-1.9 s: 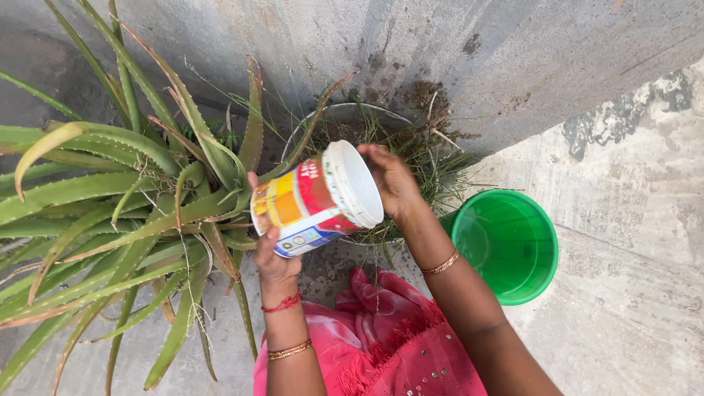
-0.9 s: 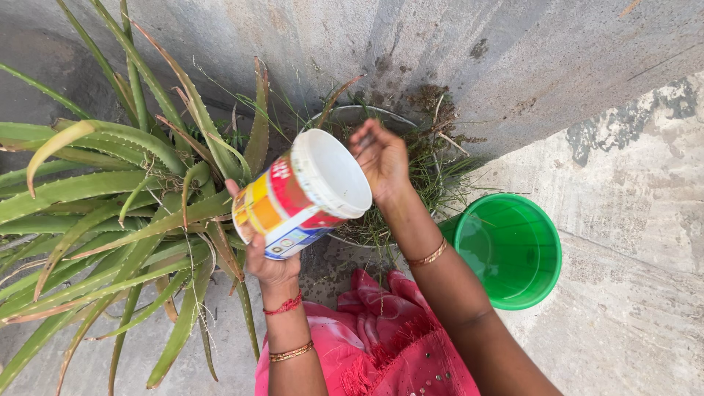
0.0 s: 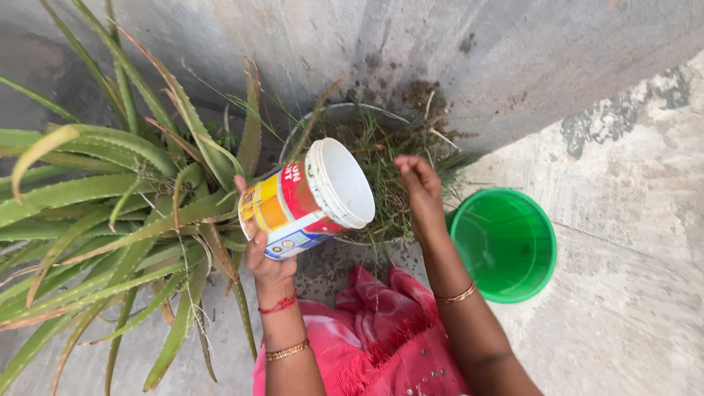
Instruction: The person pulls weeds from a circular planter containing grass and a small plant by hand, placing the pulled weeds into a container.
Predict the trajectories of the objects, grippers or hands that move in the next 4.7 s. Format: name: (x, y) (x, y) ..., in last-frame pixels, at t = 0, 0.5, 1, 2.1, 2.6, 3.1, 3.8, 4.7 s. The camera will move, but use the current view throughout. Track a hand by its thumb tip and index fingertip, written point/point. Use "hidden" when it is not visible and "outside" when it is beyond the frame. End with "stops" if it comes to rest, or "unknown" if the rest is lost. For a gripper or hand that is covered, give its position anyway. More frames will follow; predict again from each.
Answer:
white plastic paint tub with colorful label: (306, 199) (313, 209) (284, 204) (319, 214) (314, 211) (331, 210) (332, 212) (297, 211)
left hand: (261, 236)/(239, 178) (269, 239)/(260, 181) (231, 243)/(223, 189) (272, 241)/(264, 181) (263, 238)/(261, 181) (286, 236)/(277, 175) (291, 235)/(280, 177) (249, 243)/(243, 185)
right hand: (400, 167)/(395, 162) (325, 241)/(304, 217) (351, 159)/(347, 151) (311, 249)/(282, 221) (386, 180)/(384, 164) (352, 227)/(343, 210) (341, 242)/(320, 218) (295, 244)/(272, 226)

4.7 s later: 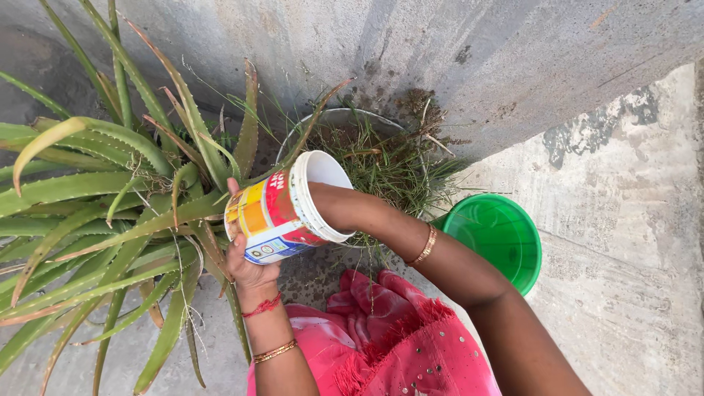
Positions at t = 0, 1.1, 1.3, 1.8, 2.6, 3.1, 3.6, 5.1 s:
white plastic paint tub with colorful label: (288, 208) (291, 209) (285, 208) (304, 207) (265, 205) (273, 206) (292, 208) (280, 202)
left hand: (240, 237)/(233, 181) (238, 237)/(236, 181) (230, 238)/(227, 183) (263, 234)/(245, 178) (199, 246)/(210, 185) (209, 245)/(217, 184) (233, 237)/(232, 177) (219, 239)/(226, 181)
right hand: (286, 239)/(264, 222) (382, 141)/(375, 141) (387, 113)/(392, 127) (375, 172)/(361, 175) (346, 123)/(341, 126) (393, 91)/(388, 92) (419, 166)/(415, 167) (378, 80)/(380, 85)

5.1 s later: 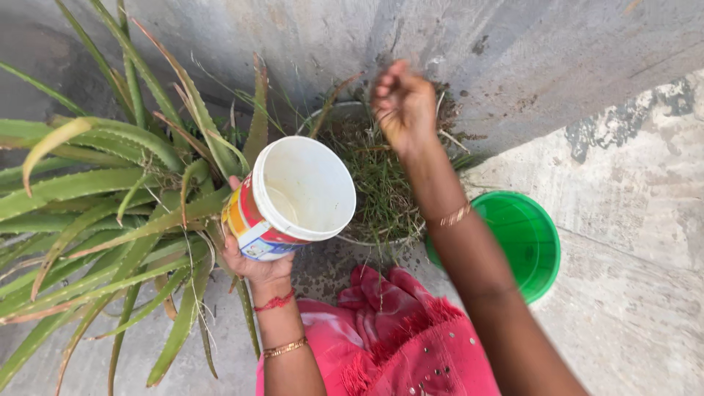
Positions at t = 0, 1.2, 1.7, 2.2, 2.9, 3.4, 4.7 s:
white plastic paint tub with colorful label: (289, 198) (297, 201) (322, 207) (326, 206) (281, 200) (288, 201) (328, 207)
left hand: (228, 237)/(235, 177) (242, 234)/(239, 173) (284, 232)/(263, 177) (296, 235)/(263, 172) (223, 243)/(221, 182) (230, 240)/(226, 179) (295, 233)/(268, 170)
right hand: (389, 68)/(391, 73) (407, 112)/(395, 118) (386, 175)/(381, 173) (371, 174)/(358, 171) (359, 93)/(362, 96) (428, 99)/(429, 111) (372, 180)/(353, 181)

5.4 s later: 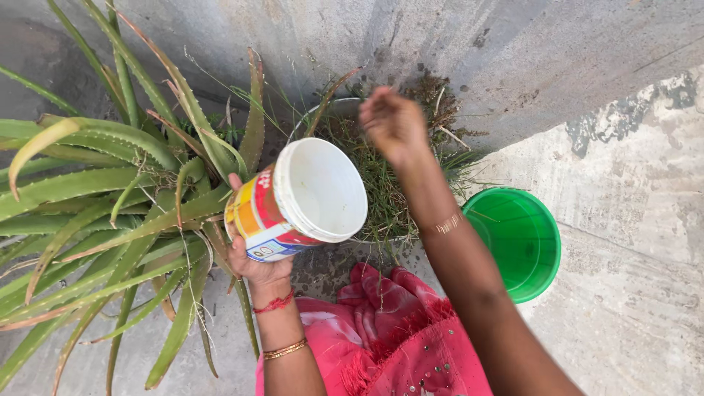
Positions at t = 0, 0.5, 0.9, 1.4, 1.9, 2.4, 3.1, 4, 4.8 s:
white plastic paint tub with colorful label: (296, 199) (314, 203) (323, 207) (280, 199) (302, 200) (311, 200) (290, 200) stops
left hand: (236, 238)/(235, 175) (264, 233)/(248, 174) (294, 238)/(261, 171) (225, 248)/(213, 182) (249, 238)/(230, 175) (282, 236)/(246, 169) (239, 243)/(221, 181) (233, 248)/(226, 180) (234, 247)/(227, 180)
right hand: (394, 76)/(387, 90) (409, 171)/(401, 174) (373, 170)/(358, 168) (391, 90)/(389, 94) (416, 159)/(408, 159) (355, 156)/(338, 158) (397, 131)/(387, 138) (373, 100)/(372, 111) (435, 136)/(439, 143)

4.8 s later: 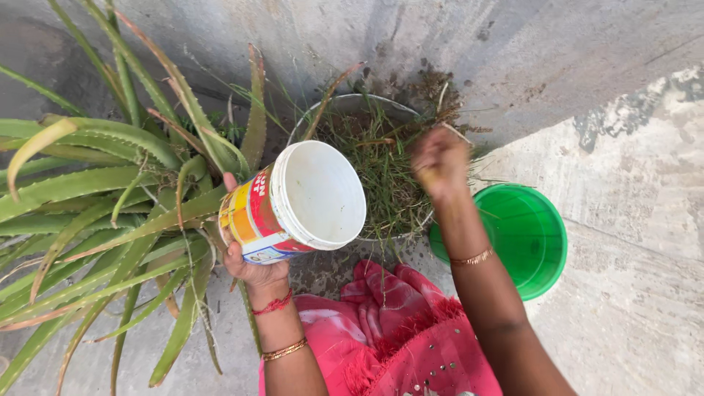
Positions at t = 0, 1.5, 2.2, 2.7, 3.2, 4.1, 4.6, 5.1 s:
white plastic paint tub with colorful label: (293, 202) (288, 200) (292, 200) (297, 195) (315, 198) (283, 197) (289, 194) (300, 197)
left hand: (236, 244)/(230, 176) (227, 244)/(225, 176) (232, 243)/(229, 178) (256, 234)/(226, 175) (293, 232)/(240, 172) (228, 244)/(214, 179) (248, 235)/(216, 177) (278, 239)/(223, 174)
right hand: (441, 132)/(444, 139) (431, 57)/(431, 59) (392, 127)/(392, 132) (381, 139)/(370, 141) (356, 152)/(338, 155) (465, 90)/(462, 101) (399, 155)/(386, 161) (356, 139)/(350, 141)

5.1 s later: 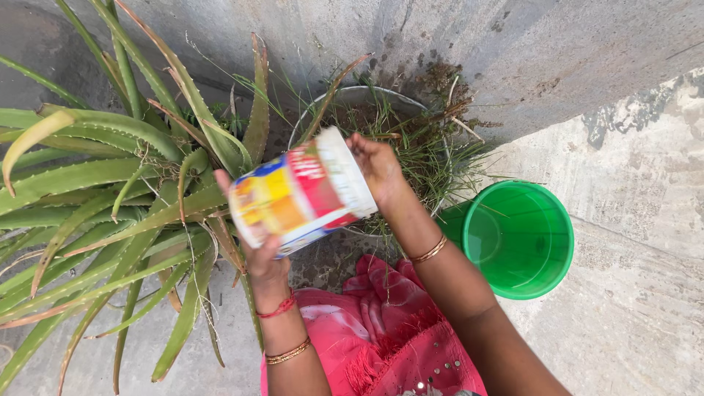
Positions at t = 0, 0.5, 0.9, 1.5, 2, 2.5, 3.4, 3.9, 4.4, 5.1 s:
white plastic paint tub with colorful label: (301, 194) (282, 195) (288, 197) (301, 201) (326, 198) (278, 199) (284, 198) (281, 198) (347, 196) (291, 188)
left hand: (280, 237)/(222, 171) (221, 250)/(207, 181) (231, 245)/(214, 176) (259, 242)/(228, 174) (308, 236)/(251, 167) (224, 256)/(193, 184) (229, 249)/(203, 178) (230, 247)/(201, 178) (328, 228)/(276, 158) (246, 239)/(211, 174)
right hand: (357, 133)/(351, 135) (424, 41)/(418, 51) (453, 115)/(453, 120) (377, 138)/(368, 143) (360, 161)/(340, 161) (389, 74)/(389, 77) (387, 110)/(389, 114) (470, 74)/(452, 87) (378, 154)/(358, 157) (430, 72)/(421, 80)

